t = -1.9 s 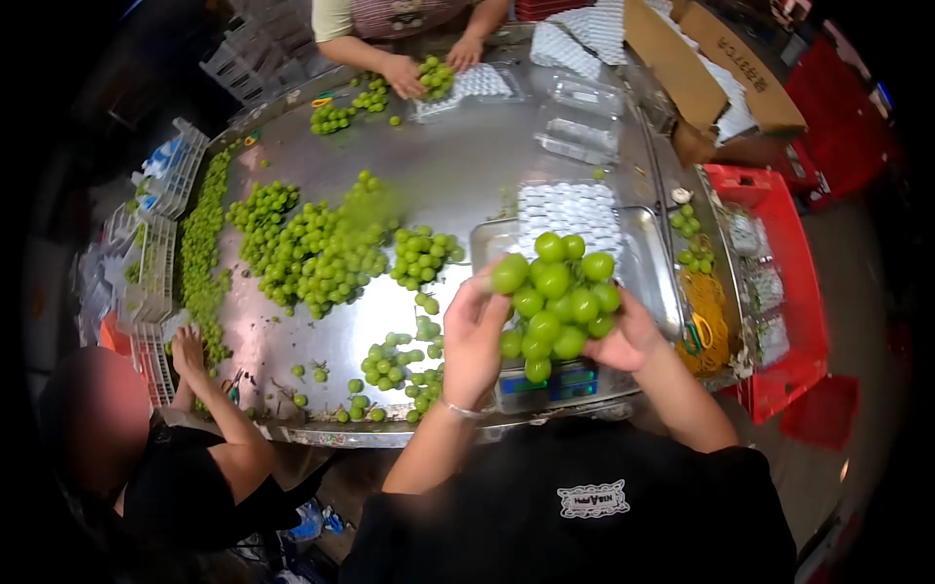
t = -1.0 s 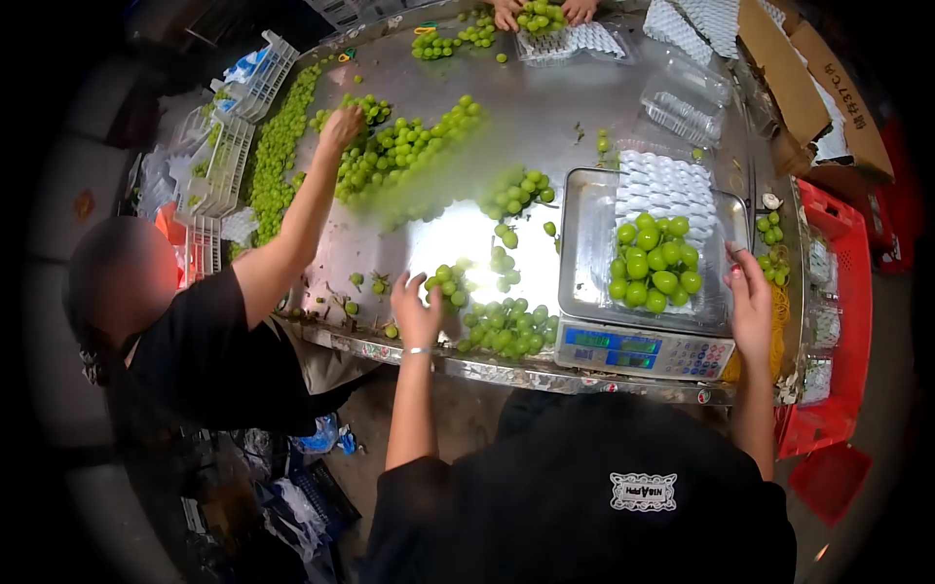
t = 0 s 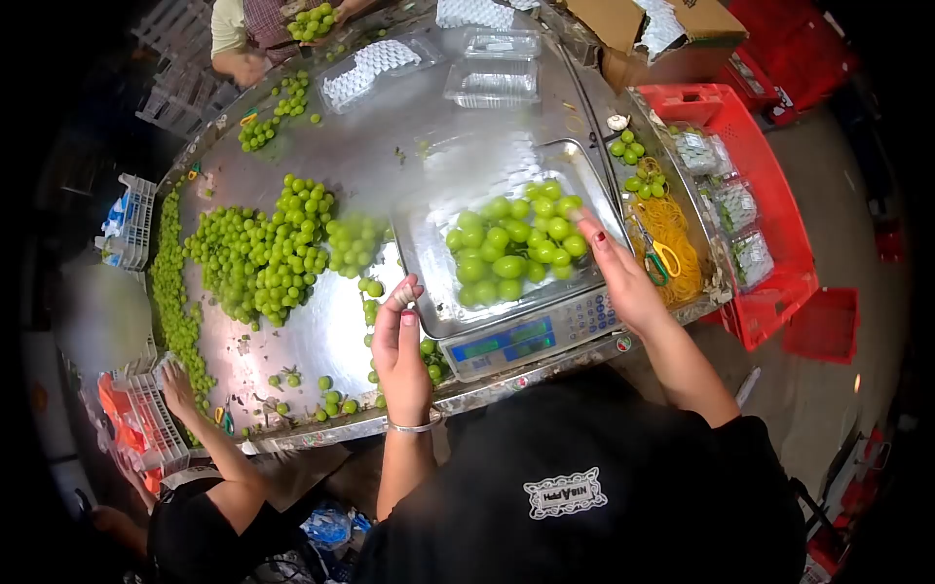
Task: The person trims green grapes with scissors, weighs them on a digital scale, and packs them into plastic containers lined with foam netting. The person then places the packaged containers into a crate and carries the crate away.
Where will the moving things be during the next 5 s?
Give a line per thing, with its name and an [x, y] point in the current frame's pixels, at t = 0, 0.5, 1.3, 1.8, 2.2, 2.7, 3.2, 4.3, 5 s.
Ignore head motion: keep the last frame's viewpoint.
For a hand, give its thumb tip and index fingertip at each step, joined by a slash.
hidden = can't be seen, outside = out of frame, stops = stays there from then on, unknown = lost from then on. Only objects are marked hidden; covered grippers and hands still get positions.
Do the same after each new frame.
medium green grape bunch: [554, 229] [552, 223] [606, 203] [597, 229] [556, 246] [371, 347] hidden [371, 338] [371, 338]
small green grape cluster: hidden hidden hidden hidden hidden [299, 357] [610, 239] [548, 213] [548, 213]
yellow and green scissors: [657, 255] [657, 255] [657, 255] [657, 255] [657, 255] [657, 255] hidden [662, 252] [597, 285]
left hand: [404, 314]/[409, 291] [357, 331]/[371, 308] [407, 319]/[421, 300] [319, 389]/[320, 378] [372, 332]/[365, 331] [294, 382]/[285, 386] [370, 323]/[376, 295] [316, 376]/[321, 368] [356, 390]/[352, 372]
right hand: [604, 238]/[590, 213] [629, 178]/[606, 170] [640, 207]/[628, 186] [645, 213]/[596, 188] [598, 234]/[544, 213] [367, 339]/[374, 324] [621, 221]/[590, 196] [668, 264]/[667, 238] [589, 286]/[568, 261]

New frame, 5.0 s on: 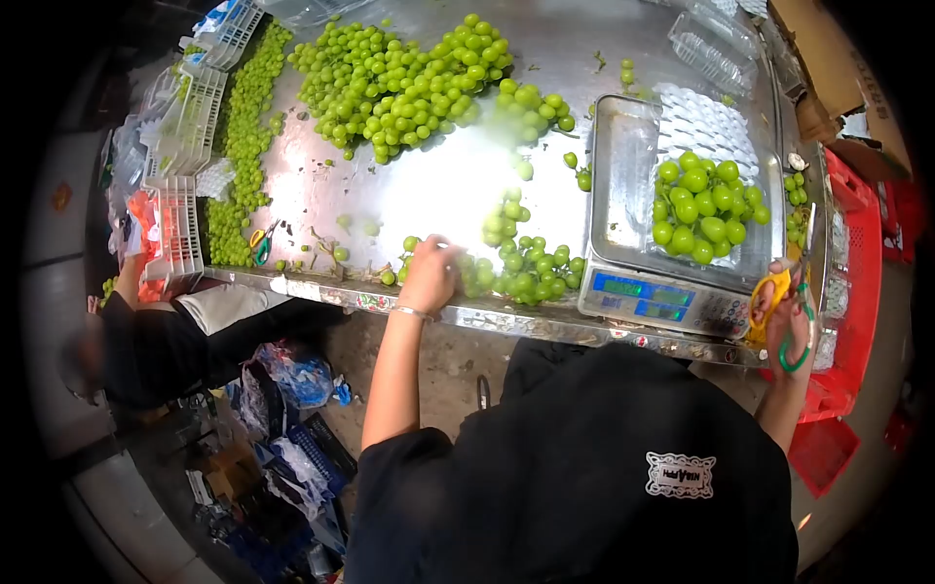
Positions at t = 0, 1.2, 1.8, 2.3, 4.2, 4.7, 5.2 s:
clear plastic clamshell container: [706, 190] [706, 190] [714, 212] [708, 219] [712, 241] stops
white foam net sheet: [704, 128] [704, 128] [710, 211] [708, 214] [711, 231] [711, 231] [711, 221]
left hand: [454, 267]/[462, 245] [556, 184]/[560, 171] [644, 206]/[648, 198] [657, 250]/[651, 241] unknown
right hand: [798, 300]/[777, 264] [805, 268]/[807, 257] [781, 242]/[773, 228] [766, 280]/[762, 285] unknown

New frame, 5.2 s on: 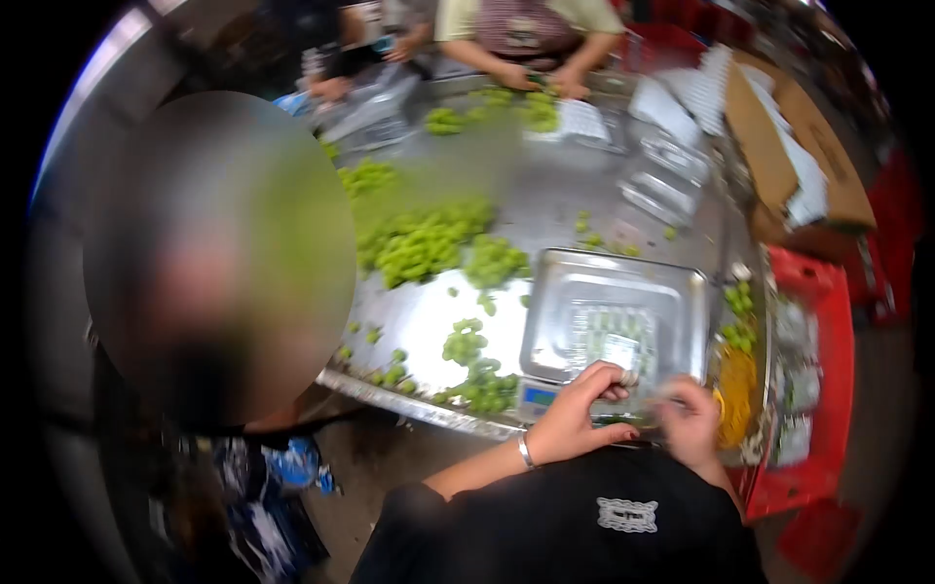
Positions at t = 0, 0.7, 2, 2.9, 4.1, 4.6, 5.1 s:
clear plastic clamshell container: [614, 350] [598, 372] hidden hidden hidden hidden hidden
white foam net sheet: [614, 340] [599, 366] hidden hidden hidden hidden hidden
clear plastic clamshell container: hidden hidden hidden hidden [681, 106] [615, 311] [627, 322]
white foam net sheet: hidden hidden hidden hidden [832, 177] [610, 312] [602, 290]
left hand: [629, 418]/[634, 387] [542, 373]/[557, 362] [648, 209]/[650, 209] [662, 207]/[666, 205] [651, 125]/[663, 114] [587, 399]/[604, 385] [490, 288]/[480, 266]
right hand: [663, 401]/[663, 400] [664, 383]/[665, 351] [845, 190]/[844, 177] [773, 206]/[777, 203] [858, 201]/[861, 195] [649, 388]/[627, 381] [674, 297]/[662, 295]

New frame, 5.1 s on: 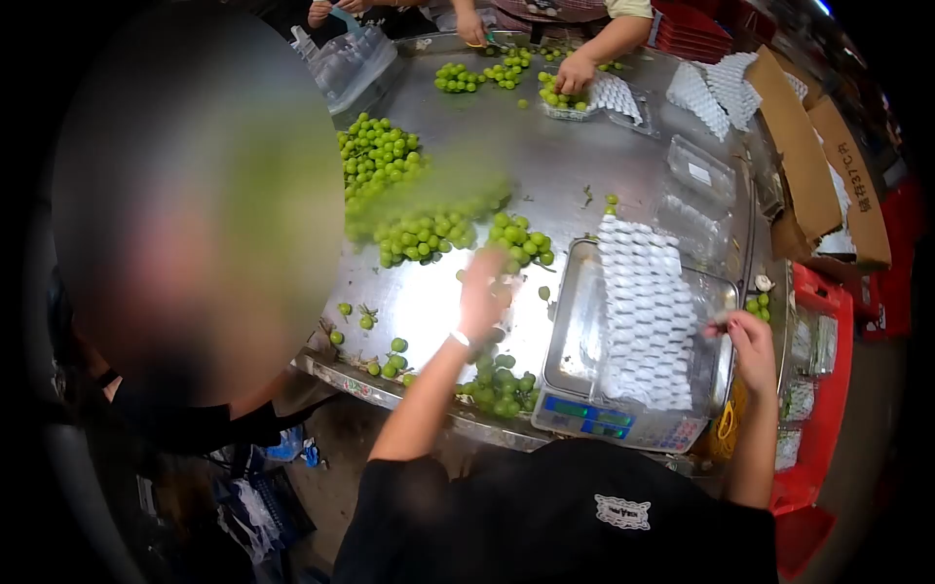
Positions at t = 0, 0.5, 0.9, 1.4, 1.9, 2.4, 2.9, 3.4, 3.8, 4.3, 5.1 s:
compact green grape bunch: hidden [441, 280] [446, 278] [455, 281] [693, 369] [634, 355] stops
loose green grape bunch: hidden hidden hidden hidden hidden hidden [272, 278] [373, 228] [446, 317] [721, 387] [682, 355]
left hand: [518, 285]/[508, 259] [436, 290]/[419, 258] [454, 290]/[426, 267] [441, 301]/[459, 287] [594, 384]/[581, 335] [593, 382]/[592, 346] outside/[561, 570] [400, 254]/[385, 243] [415, 308]/[427, 301] [531, 376]/[540, 342] [440, 348]/[437, 336]
right hand: [728, 326]/[714, 321] [689, 348]/[679, 343] [655, 383]/[644, 373] [671, 411]/[662, 386] [730, 349]/[695, 338] [660, 350]/[667, 325] [719, 362]/[719, 337] [716, 362]/[712, 344] [674, 379]/[664, 360] [755, 386]/[730, 359] [731, 386]/[728, 366]

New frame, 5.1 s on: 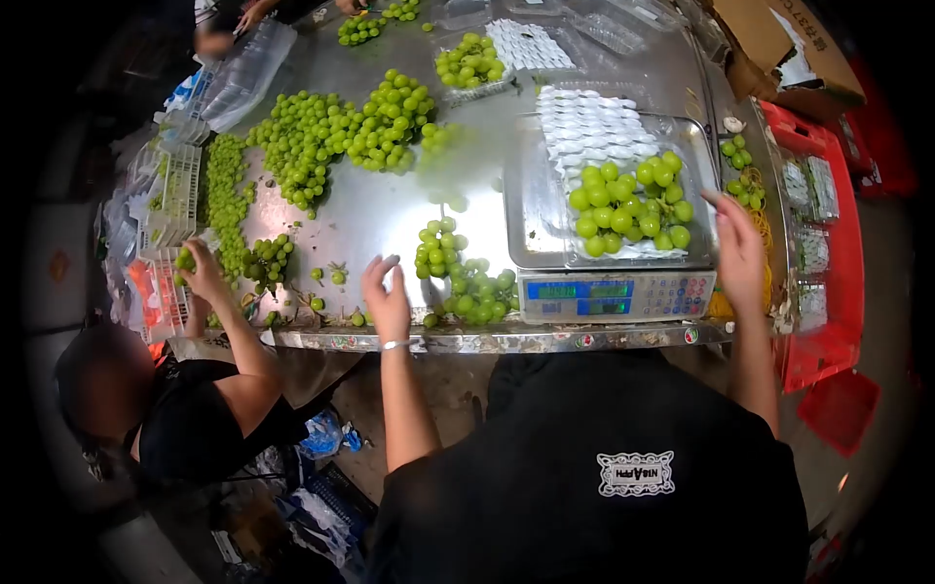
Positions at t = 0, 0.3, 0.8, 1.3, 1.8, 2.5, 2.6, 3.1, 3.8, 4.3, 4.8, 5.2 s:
medium green grape bunch: [438, 250] [433, 247] [387, 256] [404, 266] [561, 223] [627, 192] [568, 185] hidden hidden hidden hidden hidden
yellow and green scissors: hidden hidden [734, 257] [762, 274] [697, 311] [709, 264] [732, 289] [742, 258] [750, 246] [759, 231] [740, 253] [743, 299]
left hand: [400, 269]/[395, 260] [436, 253]/[421, 244] [374, 277]/[378, 247] [362, 287]/[407, 253] [537, 236]/[555, 193] [635, 190]/[623, 164] [568, 178]/[571, 152] [419, 256]/[423, 264] [485, 226]/[481, 211] [510, 212]/[504, 198] [553, 209]/[552, 194] [668, 222]/[667, 197]
right hand: [722, 214]/[711, 194] [724, 224]/[709, 206] [734, 272]/[739, 248] [766, 274]/[766, 252] [692, 326]/[673, 327] [692, 260]/[697, 288] [730, 279]/[716, 300] [740, 271]/[749, 260] [725, 203]/[728, 192] [681, 228]/[678, 197] [742, 270]/[754, 253] [748, 289]/[722, 273]

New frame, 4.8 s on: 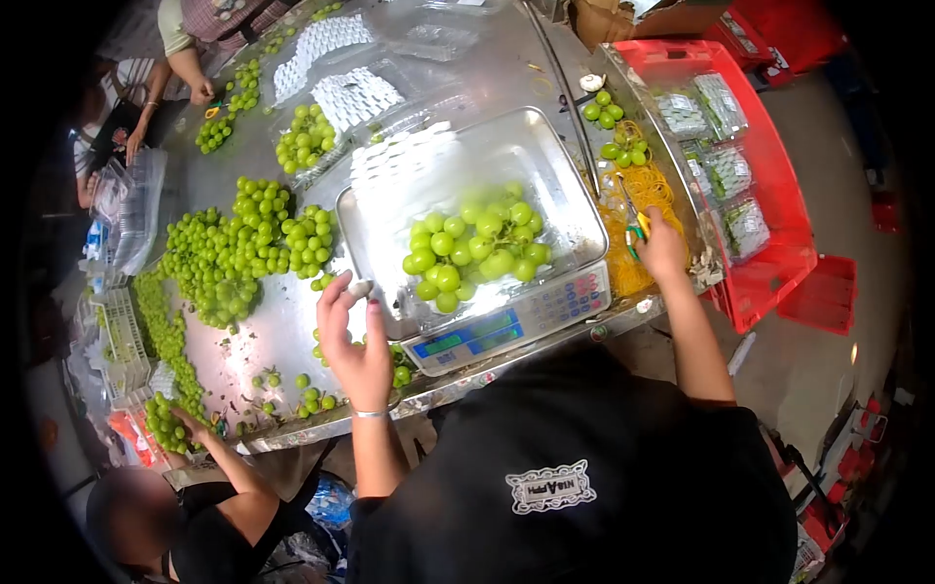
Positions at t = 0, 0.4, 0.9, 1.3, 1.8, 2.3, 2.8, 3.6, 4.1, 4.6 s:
yellow and green scissors: [636, 220] [611, 313] [572, 299] [642, 225] [645, 224] [648, 222] [648, 222] [648, 222] [648, 222] hidden
clear plastic clamshell container: [450, 219] [450, 219] [450, 219] [450, 219] [436, 210] [463, 250] [476, 255] [522, 285] [538, 269] [525, 268]
white foam net sheet: [412, 172] [412, 172] [412, 172] [412, 172] [412, 172] [457, 234] [461, 250] [523, 275] [542, 257] [525, 257]
compact green grape bunch: [441, 261] [441, 261] [441, 261] [441, 261] [441, 261] [452, 287] hidden hidden hidden hidden
loose green grape bunch: [508, 234] [508, 234] [508, 234] [508, 234] [508, 234] [512, 255] [523, 246] hidden hidden hidden
left hand: [374, 304]/[367, 290] [495, 264]/[480, 241] [490, 249]/[474, 233] [323, 327]/[321, 328] [348, 316]/[347, 295] [376, 305]/[385, 291] [423, 320]/[413, 303] [441, 221]/[452, 218] [512, 245]/[503, 218] [431, 227]/[429, 241]
right hand: [643, 238]/[651, 214] [607, 308]/[579, 292] [563, 297]/[553, 319] [650, 236]/[655, 211] [494, 50]/[473, 77] [541, 248]/[515, 236] [564, 264]/[568, 275] [606, 180]/[610, 183] [621, 174]/[624, 171] [597, 202]/[606, 207]

